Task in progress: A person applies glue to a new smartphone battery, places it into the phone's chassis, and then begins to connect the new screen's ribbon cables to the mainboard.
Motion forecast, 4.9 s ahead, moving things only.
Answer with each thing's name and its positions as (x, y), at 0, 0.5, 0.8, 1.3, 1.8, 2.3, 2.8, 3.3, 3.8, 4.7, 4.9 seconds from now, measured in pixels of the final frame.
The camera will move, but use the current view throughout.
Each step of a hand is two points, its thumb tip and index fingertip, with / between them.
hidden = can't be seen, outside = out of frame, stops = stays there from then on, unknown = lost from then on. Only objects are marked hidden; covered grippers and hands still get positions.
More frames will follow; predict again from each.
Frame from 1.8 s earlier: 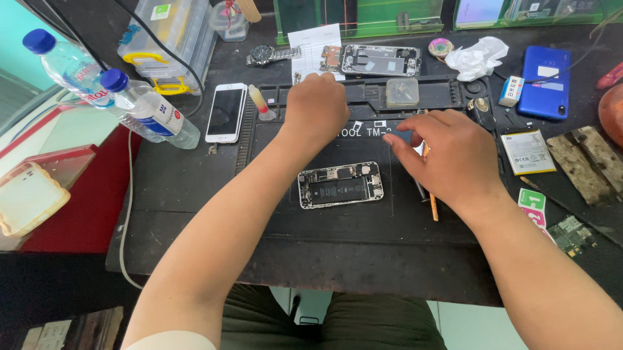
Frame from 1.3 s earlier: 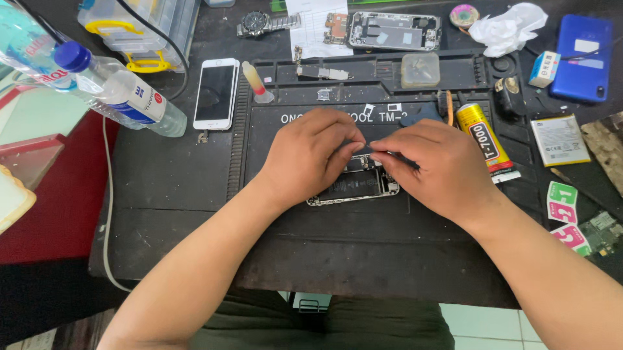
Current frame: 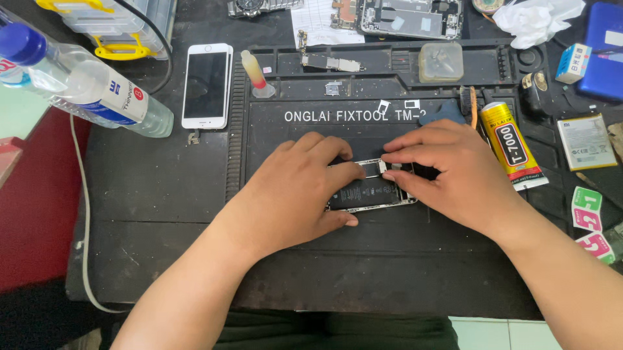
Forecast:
gray precision screwdriver: (455, 176) (455, 176) (455, 176) (455, 176) (455, 176) (455, 176) (451, 158) (479, 138) (492, 72) (414, 44) (413, 44)
left hand: (352, 224)/(360, 176) (364, 225)/(377, 169) (370, 231)/(379, 167) (369, 229)/(382, 168) (365, 230)/(372, 168) (368, 233)/(381, 169) (364, 231)/(378, 171) (366, 223)/(373, 168) (344, 209)/(364, 154) (323, 122)/(303, 127) (331, 125)/(304, 126)
right hand: (387, 174)/(382, 160) (386, 176)/(380, 161) (392, 177)/(391, 166) (402, 173)/(385, 164) (402, 171)/(388, 158) (484, 117)/(474, 115) (449, 162)/(454, 142) (479, 133)/(469, 107) (466, 88)/(568, 22) (395, 72)/outside (393, 74)/(425, 2)

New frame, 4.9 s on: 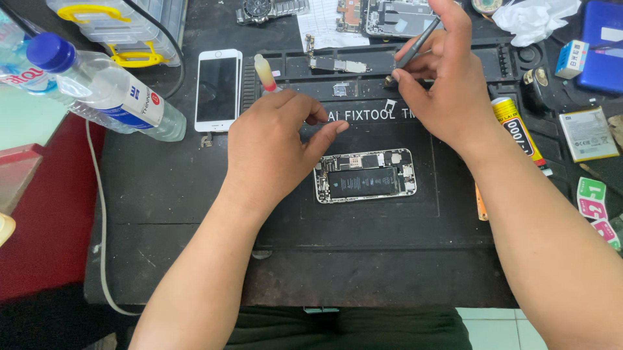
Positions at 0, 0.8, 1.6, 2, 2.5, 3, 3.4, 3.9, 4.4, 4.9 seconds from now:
gray precision screwdriver: (418, 45) (447, 88) (483, 94) (504, 118) (503, 120) (503, 121) (499, 121) (489, 120) (486, 119) (488, 111)
left hand: (342, 123)/(317, 124) (394, 141)/(391, 117) (392, 143)/(389, 135) (395, 153)/(400, 149) (395, 152)/(398, 148) (389, 147)/(396, 146) (392, 149)/(394, 145) (392, 147)/(387, 141) (395, 154)/(386, 141) (391, 148)/(386, 138)
right hand: (400, 73)/(430, 4) (433, 97)/(479, 41) (447, 112)/(556, 43) (452, 133)/(596, 73) (449, 133)/(604, 65) (448, 132)/(611, 65) (444, 135)/(601, 71) (432, 134)/(574, 80) (433, 134)/(571, 81) (440, 125)/(576, 61)

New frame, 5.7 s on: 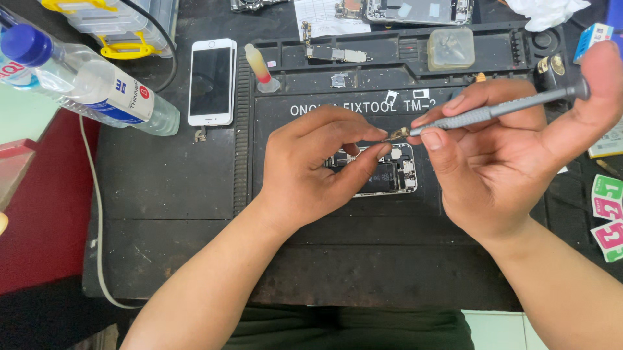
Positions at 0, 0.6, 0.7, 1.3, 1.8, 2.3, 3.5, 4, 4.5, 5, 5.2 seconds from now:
gray precision screwdriver: (490, 112) (485, 77) (488, 74) (434, 114) (413, 127) (411, 132) (385, 155) (381, 157) (384, 153) (386, 149) (388, 147)
left hand: (383, 147)/(377, 137) (359, 216)/(369, 159) (356, 210)/(366, 159) (356, 205)/(371, 154) (357, 205)/(365, 157) (359, 204)/(369, 156) (355, 206)/(366, 161) stops
right hand: (446, 115)/(583, 43) (466, 86)/(539, 21) (468, 87)/(552, 13) (410, 144)/(465, 85) (395, 154)/(435, 106) (393, 157)/(430, 112) (392, 136)/(453, 135) (397, 149)/(463, 160) (392, 144)/(461, 165) (391, 158)/(424, 136) (391, 149)/(397, 130)

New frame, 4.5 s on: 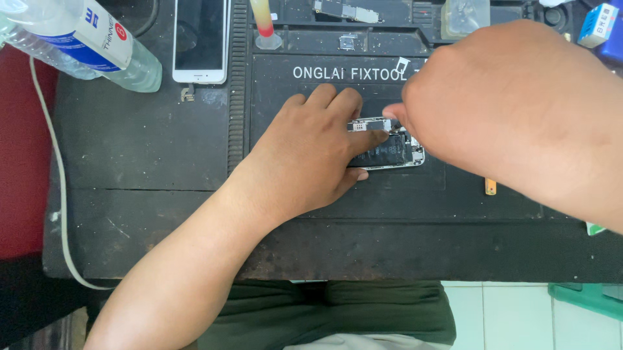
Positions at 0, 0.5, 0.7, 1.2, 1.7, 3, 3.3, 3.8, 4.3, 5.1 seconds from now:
gray precision screwdriver: (399, 120) (403, 115) (404, 113) (435, 85) (451, 66) (497, 69) (495, 63) (521, 71) (530, 75) (528, 58)
left hand: (361, 175)/(382, 133) (361, 176)/(382, 133) (361, 178)/(380, 133) (356, 177)/(377, 131) (376, 173)/(375, 125) (403, 120)/(397, 105) (378, 151)/(364, 127) (411, 122)/(413, 116) (413, 118)/(413, 116) (385, 165)/(373, 123)
right hand: (409, 110)/(484, 133) (407, 125)/(441, 103) (410, 114)/(414, 95) (415, 111)/(466, 55) (428, 89)/(493, 19) (450, 96)/(576, 22) (450, 90)/(566, 19) (478, 97)/(579, 43) (476, 108)/(597, 54) (474, 89)/(607, 12)

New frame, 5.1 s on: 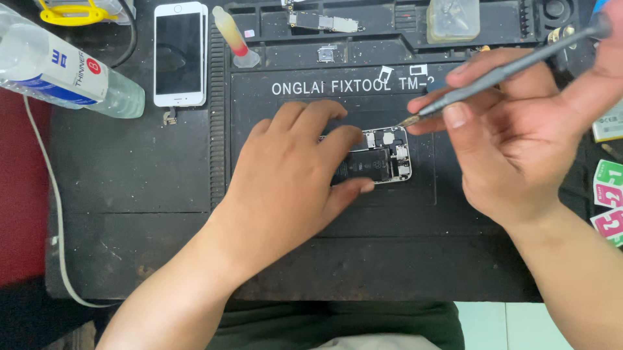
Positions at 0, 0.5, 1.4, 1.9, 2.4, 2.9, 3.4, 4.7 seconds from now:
gray precision screwdriver: (501, 75) (421, 88) (412, 97) (408, 102) (400, 115) hidden hidden (438, 107)
left hand: (367, 184)/(351, 142) (398, 232)/(372, 140) (390, 231)/(371, 141) (390, 231)/(372, 143) (390, 229)/(372, 141) (390, 232)/(373, 144) (390, 231)/(374, 145) (357, 191)/(366, 135)
right hand: (452, 105)/(577, 27) (404, 116)/(452, 58) (400, 123)/(439, 79) (395, 124)/(434, 85) (397, 123)/(414, 107) (382, 131)/(451, 114) (382, 133)/(443, 119) (397, 146)/(439, 128)

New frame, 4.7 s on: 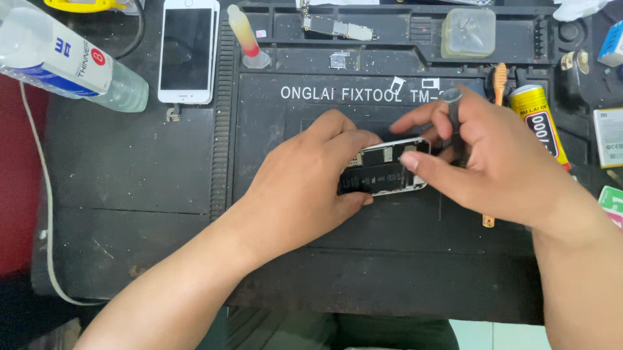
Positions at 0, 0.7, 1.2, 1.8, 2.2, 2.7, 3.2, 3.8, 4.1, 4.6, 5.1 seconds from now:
opened phone chassis with battery: (378, 170) (423, 191) (448, 206) (417, 173) (454, 182) (456, 187) (401, 165) (366, 128) (363, 128) (366, 126) (365, 121)
gray precision screwdriver: (454, 122) (537, 94) (535, 100) (550, 120) (598, 166) (568, 141) (546, 123) (438, 134) (404, 144) (402, 145) (397, 152)
small silver connector cover plate: (388, 155) (436, 158) (441, 168) (430, 163) (415, 154) (398, 145) (384, 137) (340, 108) (343, 115) (351, 119) hidden
left hand: (364, 201)/(377, 144) (402, 189)/(414, 138) (405, 199)/(428, 163) (397, 181)/(409, 149) (396, 187)/(425, 169) (396, 179)/(424, 169) (374, 155)/(376, 138) (353, 115)/(371, 103) (358, 124)/(382, 103) (362, 131)/(385, 108) (359, 133)/(374, 98)
right hand: (408, 158)/(453, 143) (477, 150)/(509, 130) (535, 155)/(505, 150) (438, 179)/(515, 142) (448, 187)/(531, 177) (454, 197)/(541, 181) (591, 83)/(542, 73) (454, 145)/(454, 117) (421, 157)/(430, 140) (420, 156)/(427, 147) (396, 173)/(416, 149)

